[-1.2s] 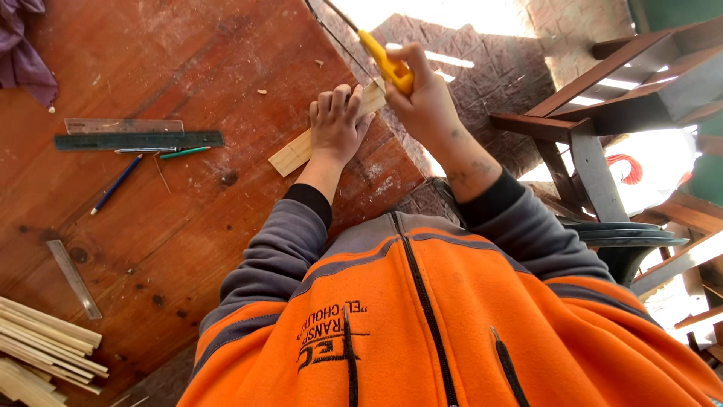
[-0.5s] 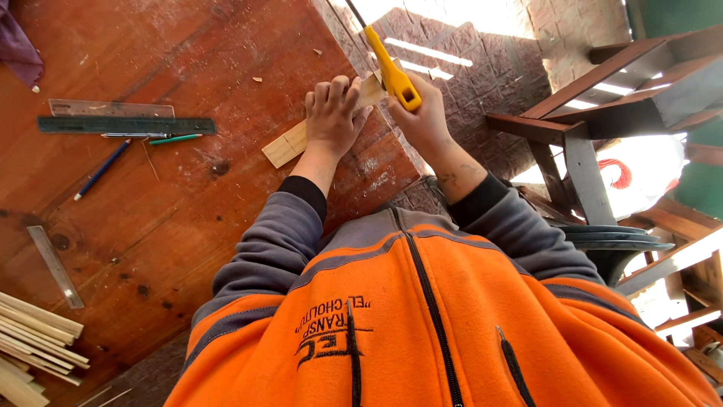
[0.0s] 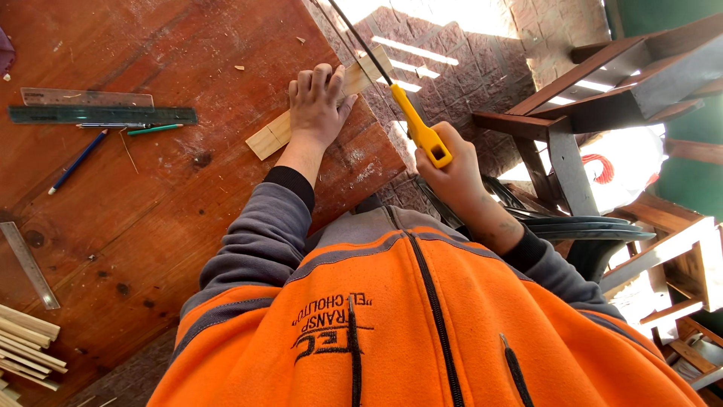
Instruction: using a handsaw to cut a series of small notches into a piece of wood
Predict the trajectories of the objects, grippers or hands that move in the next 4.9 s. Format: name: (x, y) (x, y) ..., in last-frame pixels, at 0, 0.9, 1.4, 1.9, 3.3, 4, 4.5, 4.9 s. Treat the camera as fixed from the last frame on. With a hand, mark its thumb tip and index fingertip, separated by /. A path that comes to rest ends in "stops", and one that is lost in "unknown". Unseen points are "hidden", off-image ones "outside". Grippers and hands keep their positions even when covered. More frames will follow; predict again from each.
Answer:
yellow-handled hacksaw: (401, 96) (421, 97) (371, 57) outside (358, 61) (393, 92) (406, 110) (383, 75)
right hand: (417, 152)/(427, 150) (461, 163)/(468, 141) (395, 110)/(402, 94) (353, 20)/(358, 12) (382, 116)/(379, 119) (417, 139)/(408, 153) (425, 153)/(419, 166) (405, 123)/(399, 138)

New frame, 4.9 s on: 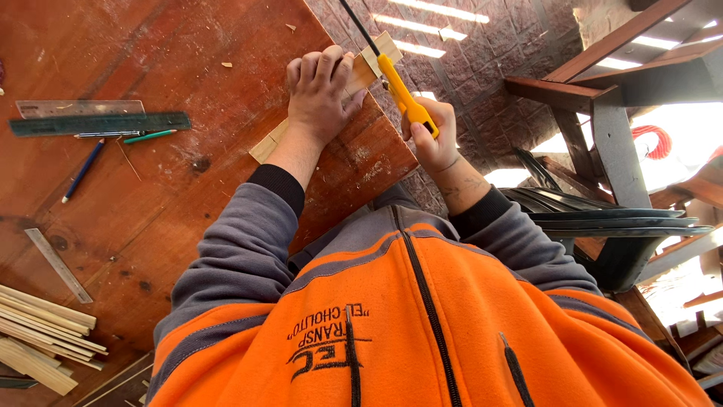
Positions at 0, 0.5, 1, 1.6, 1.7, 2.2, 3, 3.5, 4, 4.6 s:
yellow-handled hacksaw: (385, 64) (401, 84) (387, 63) (416, 104) (398, 86) (410, 106) (405, 98) (371, 61) (423, 128) (371, 67)
right hand: (411, 123)/(407, 137) (424, 142)/(421, 156) (414, 124)/(410, 140) (434, 155)/(429, 165) (422, 143)/(420, 152) (430, 158)/(429, 168) (427, 154)/(427, 162) (403, 123)/(405, 132) (442, 177)/(439, 182) (400, 131)/(407, 136)

